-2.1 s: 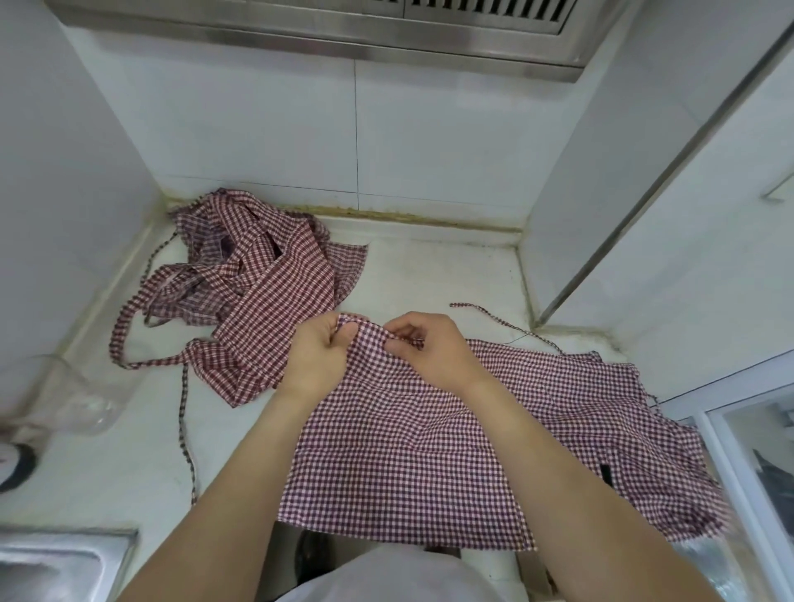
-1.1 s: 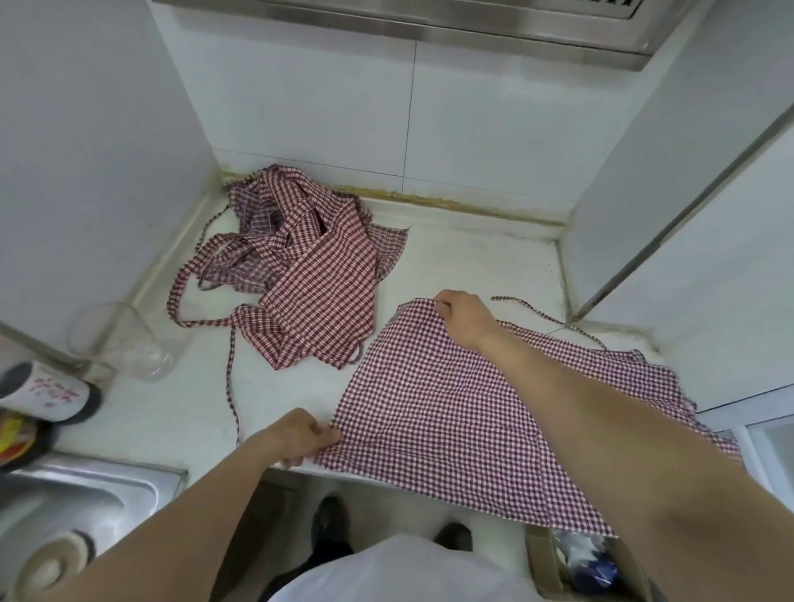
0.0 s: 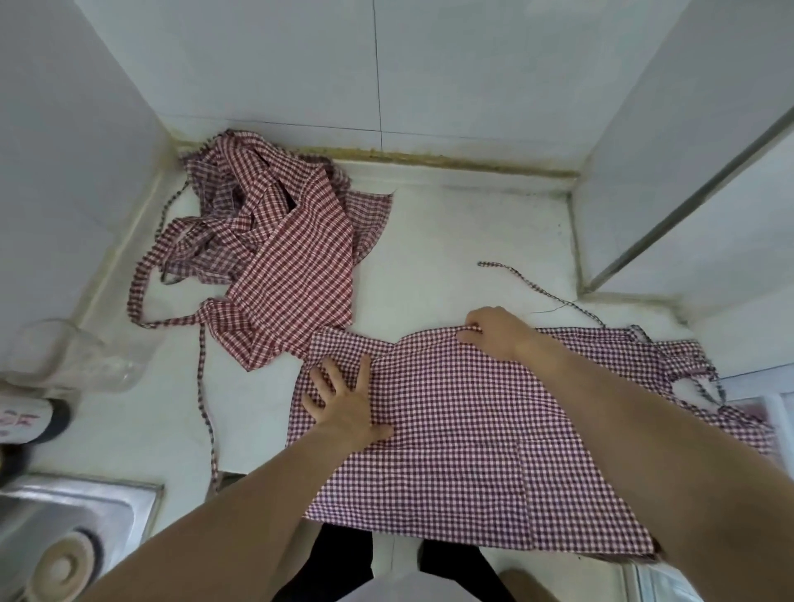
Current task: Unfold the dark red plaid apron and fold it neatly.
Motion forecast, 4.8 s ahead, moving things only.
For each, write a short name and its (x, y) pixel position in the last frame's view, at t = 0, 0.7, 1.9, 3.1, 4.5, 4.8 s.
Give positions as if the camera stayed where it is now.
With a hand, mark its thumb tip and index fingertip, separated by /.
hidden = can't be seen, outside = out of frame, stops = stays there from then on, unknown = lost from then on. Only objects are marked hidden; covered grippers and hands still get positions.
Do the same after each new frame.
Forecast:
dark red plaid apron: (521, 428) (494, 428) (505, 432) (505, 438) (472, 449) (466, 442)
left hand: (393, 429)/(360, 354) (370, 407)/(349, 341) (466, 424)/(445, 350) (467, 426)/(444, 352) (428, 450)/(408, 370) (432, 443)/(410, 366)
right hand: (456, 337)/(467, 334) (535, 337)/(553, 347) (619, 348)/(623, 335) (615, 386)/(630, 384) (565, 263)/(567, 264) (574, 391)/(570, 364)

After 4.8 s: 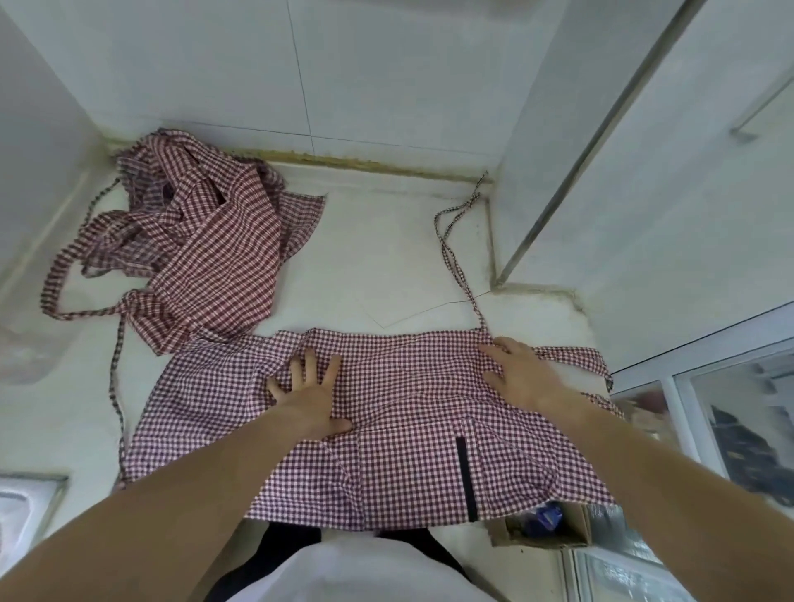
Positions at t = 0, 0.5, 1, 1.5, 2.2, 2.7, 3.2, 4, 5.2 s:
dark red plaid apron: (385, 422) (414, 420) (405, 418) (335, 377) (343, 360) (340, 362) (348, 363) (362, 375) (361, 375)
left hand: (351, 424)/(333, 352) (272, 366)/(244, 346) (239, 352)/(223, 351) (175, 240)/(155, 238) (356, 400)/(338, 338) (402, 419)/(374, 338) (404, 421)/(378, 337) (404, 420)/(382, 340) (446, 463)/(427, 370)
right hand: (482, 371)/(481, 348) (450, 370)/(464, 338) (436, 383)/(453, 343) (378, 362)/(413, 322) (441, 364)/(453, 339) (505, 449)/(510, 430) (604, 389)/(610, 399) (624, 502)/(605, 480) (692, 426)/(689, 411)

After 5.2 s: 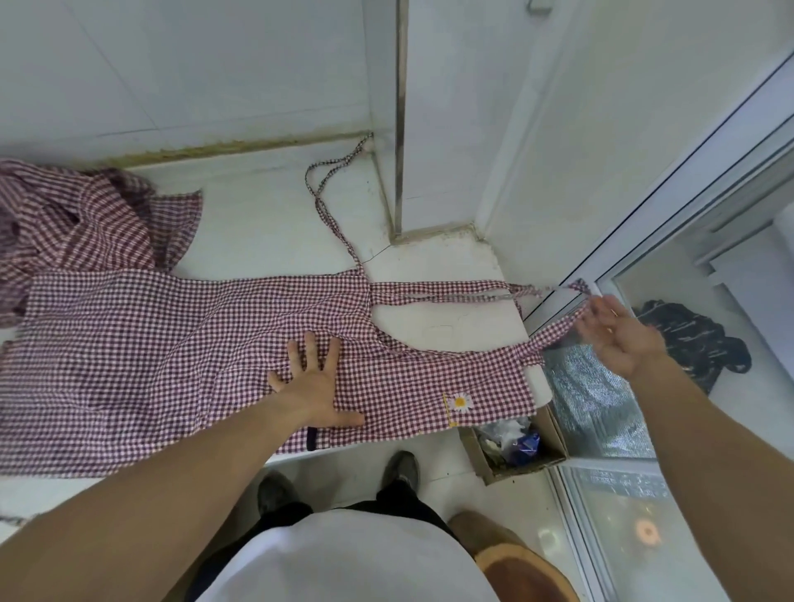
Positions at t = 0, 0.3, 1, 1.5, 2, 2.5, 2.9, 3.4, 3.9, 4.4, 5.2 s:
dark red plaid apron: (261, 362) (250, 366) (254, 362) (257, 362) (262, 361) (264, 349) (264, 345) (257, 353) (252, 358) (247, 370) (261, 357)
left hand: (367, 424)/(333, 339) (359, 433)/(329, 340) (358, 429)/(321, 339) (362, 402)/(326, 333) (340, 312)/(322, 284) (368, 305)/(353, 274) (350, 304)/(336, 276) (286, 376)/(254, 334) (226, 413)/(181, 362) (220, 482)/(209, 397) (149, 454)/(174, 402)
right hand: (593, 321)/(592, 308) (515, 332)/(502, 359) (600, 282)/(589, 287) (581, 263)/(577, 244) (571, 259)/(568, 253) (566, 253)/(569, 247) (582, 275)/(587, 260) (333, 359)/(336, 322) (337, 367)/(371, 303) (271, 464)/(271, 392) (352, 408)/(325, 370)

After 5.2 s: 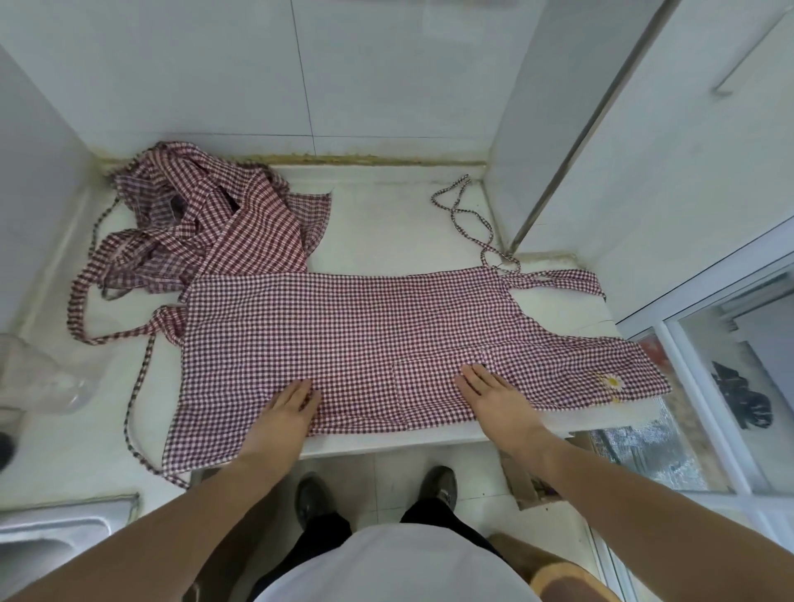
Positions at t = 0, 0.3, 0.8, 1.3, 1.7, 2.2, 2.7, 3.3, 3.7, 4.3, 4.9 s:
dark red plaid apron: (403, 348) (401, 340) (410, 370) (404, 353) (401, 356) (396, 351) (353, 368) (364, 365) (365, 362) (383, 358) (397, 361)
left hand: (298, 423)/(320, 379) (260, 398)/(273, 380) (265, 394)/(255, 387) (234, 321)/(212, 324) (211, 328)/(186, 335) (196, 307)/(179, 327) (387, 359)/(380, 332) (432, 378)/(412, 328) (437, 396)/(419, 333) (433, 400)/(415, 335) (464, 386)/(423, 324)
right hand: (483, 403)/(457, 366) (481, 398)/(466, 367) (493, 379)/(508, 378) (466, 320)/(488, 324) (456, 321)/(487, 316) (453, 317)/(481, 321) (409, 335)/(441, 337) (453, 329)/(467, 341) (490, 356)/(493, 354) (659, 367)/(655, 370) (617, 341)/(601, 351)

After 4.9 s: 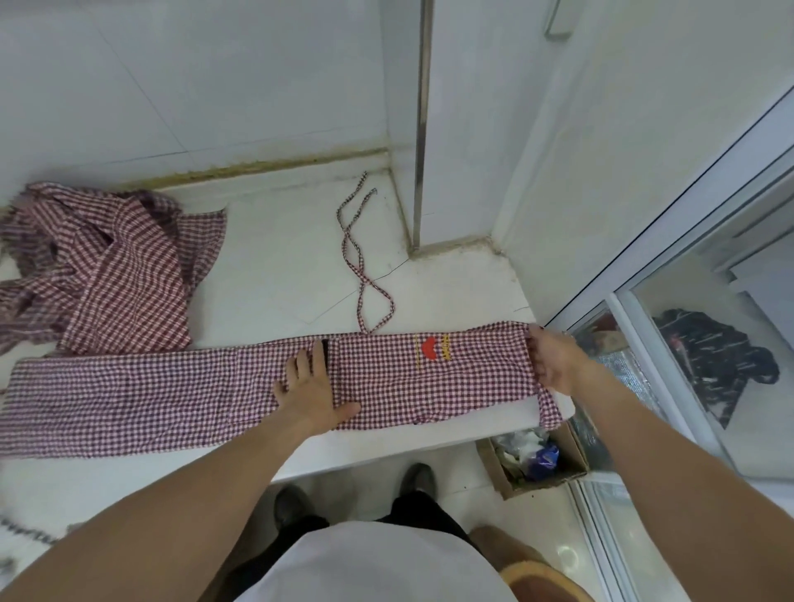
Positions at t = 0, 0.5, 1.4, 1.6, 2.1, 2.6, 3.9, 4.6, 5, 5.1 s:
dark red plaid apron: (273, 389) (277, 386) (284, 384) (282, 384) (279, 384) (276, 383) (275, 450) (290, 553) (290, 452) (293, 440)
left hand: (360, 403)/(314, 341) (357, 403)/(321, 334) (354, 407)/(322, 341) (353, 407)/(321, 342) (353, 405)/(321, 342) (356, 400)/(323, 340) (188, 520)/(217, 473) (173, 530)/(164, 516) (166, 442)/(155, 434) (158, 423)/(149, 424)
right hand: (521, 334)/(507, 347) (510, 421)/(509, 408) (598, 309)/(591, 308) (586, 316)/(579, 297) (578, 312)/(592, 315) (603, 337)/(595, 329) (426, 464)/(402, 429) (499, 538)/(474, 491) (470, 376)/(464, 394) (465, 363)/(461, 381)

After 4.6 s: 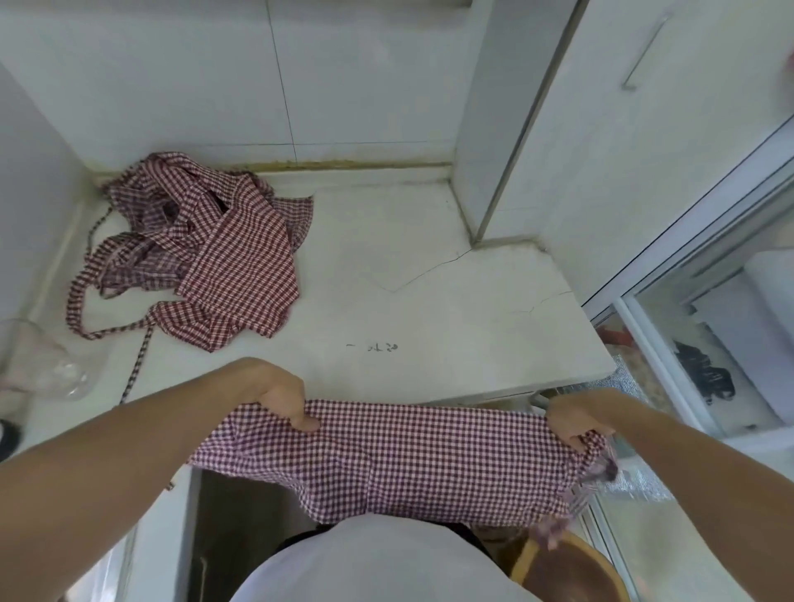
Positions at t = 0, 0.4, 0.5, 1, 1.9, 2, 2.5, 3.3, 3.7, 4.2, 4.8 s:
dark red plaid apron: (409, 459) (398, 383) (398, 376) (387, 357) (377, 354) (382, 353) (406, 334) (405, 338) (390, 345) (405, 337) (397, 344)
left hand: (320, 430)/(295, 429) (287, 372)/(270, 369) (279, 356)/(266, 359) (342, 362)/(297, 341) (431, 360)/(379, 320) (430, 361)/(378, 320) (422, 353)/(369, 315) (425, 352)/(374, 316) stops
right hand: (580, 443)/(547, 421) (543, 329)/(544, 338) (536, 321)/(534, 334) (482, 307)/(494, 321) (540, 352)/(536, 355) (560, 339)/(555, 342) (652, 266)/(648, 269) (612, 279)/(608, 280) (612, 299)/(622, 303) (590, 308)/(589, 311) (640, 324)/(638, 319)

